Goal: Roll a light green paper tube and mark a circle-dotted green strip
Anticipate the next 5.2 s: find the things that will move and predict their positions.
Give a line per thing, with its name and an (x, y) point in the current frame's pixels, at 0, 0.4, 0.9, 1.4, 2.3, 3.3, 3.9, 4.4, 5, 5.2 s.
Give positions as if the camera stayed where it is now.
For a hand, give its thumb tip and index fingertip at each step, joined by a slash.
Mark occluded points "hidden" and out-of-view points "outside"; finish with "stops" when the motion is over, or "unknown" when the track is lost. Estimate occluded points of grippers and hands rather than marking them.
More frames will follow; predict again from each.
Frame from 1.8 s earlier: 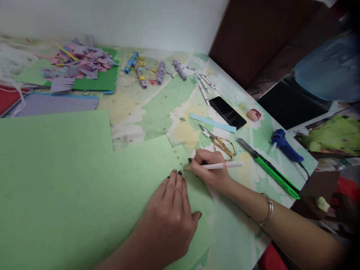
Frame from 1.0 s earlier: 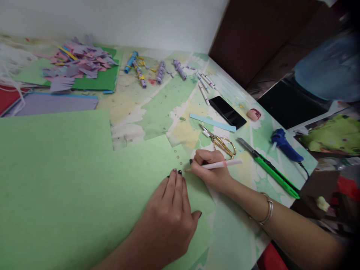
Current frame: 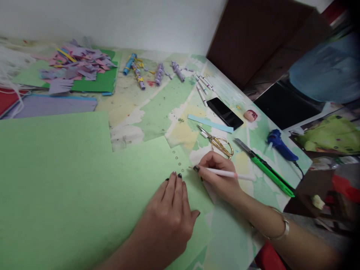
white pen with pink band: (222, 173) (222, 186) (220, 186) stops
left hand: (196, 207)/(188, 186) (197, 208)/(192, 193) stops
right hand: (197, 169)/(203, 169) (200, 179)/(209, 185) (197, 179)/(211, 187) stops

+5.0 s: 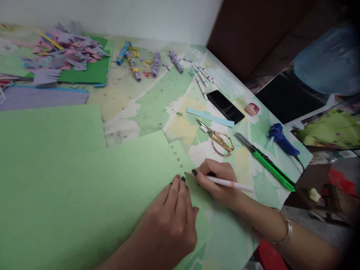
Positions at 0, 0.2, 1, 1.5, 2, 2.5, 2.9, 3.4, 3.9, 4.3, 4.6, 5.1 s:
white pen with pink band: (219, 181) (219, 182) (221, 180) (221, 182) (220, 181) (219, 181) (220, 180) (221, 180) (219, 181) (220, 179) (220, 181) (231, 173)
right hand: (196, 173)/(210, 182) (197, 174)/(211, 183) (198, 173)/(214, 182) (198, 174)/(213, 183) (198, 174)/(212, 183) (196, 174)/(211, 183) (197, 172)/(211, 180) (199, 172)/(214, 181) (197, 174)/(213, 182) (198, 172)/(212, 181) (196, 174)/(211, 183) (208, 161)/(215, 167)

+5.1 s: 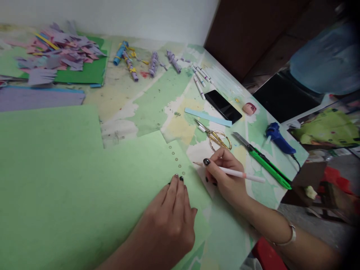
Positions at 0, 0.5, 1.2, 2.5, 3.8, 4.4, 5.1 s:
white pen with pink band: (228, 172) (228, 189) (222, 184) stops
left hand: (196, 207)/(191, 190) (207, 236)/(191, 191) (207, 232)/(192, 197) stops
right hand: (206, 161)/(213, 166) (201, 180)/(213, 184) (197, 177)/(213, 187) (195, 176)/(210, 186) (197, 175)/(213, 185) stops

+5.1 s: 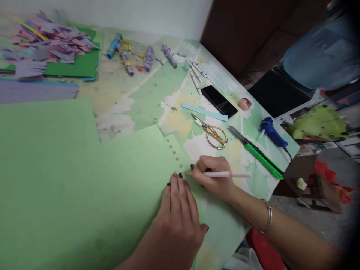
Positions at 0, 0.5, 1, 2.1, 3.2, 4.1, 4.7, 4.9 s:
white pen with pink band: (218, 174) (218, 174) (217, 174) (216, 174) (218, 173) (219, 173) (228, 188) (226, 186)
right hand: (194, 167)/(210, 176) (195, 166)/(211, 175) (193, 166)/(209, 176) (192, 167)/(207, 177) (195, 167)/(211, 176) (194, 166)/(209, 175) (200, 178)/(214, 188) (198, 175)/(208, 184)

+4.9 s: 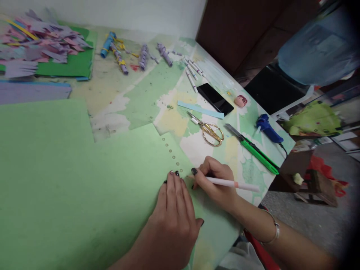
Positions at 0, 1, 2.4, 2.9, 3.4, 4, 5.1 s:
white pen with pink band: (222, 182) (196, 186) (224, 190) stops
right hand: (194, 173)/(205, 181) (179, 186)/(176, 165) (198, 179)/(211, 191) (198, 180)/(211, 194) (198, 179)/(211, 193) (198, 180)/(212, 190) (199, 181)/(214, 193)

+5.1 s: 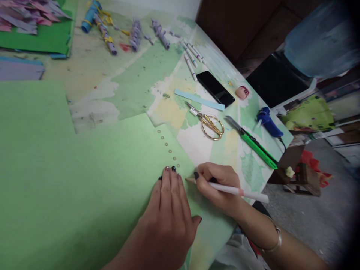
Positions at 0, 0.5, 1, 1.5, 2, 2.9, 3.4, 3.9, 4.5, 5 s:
white pen with pink band: (227, 189) (224, 190) (224, 189) (225, 189) (225, 189) (224, 190) (235, 191) (237, 202) (234, 203) (234, 201)
right hand: (197, 177)/(214, 190) (195, 178)/(210, 191) (196, 176)/(210, 190) (196, 176)/(211, 188) (197, 175)/(211, 188) (195, 177)/(210, 190) (203, 179)/(219, 189) (205, 186)/(220, 200) (204, 189)/(218, 204) (204, 185)/(217, 201)

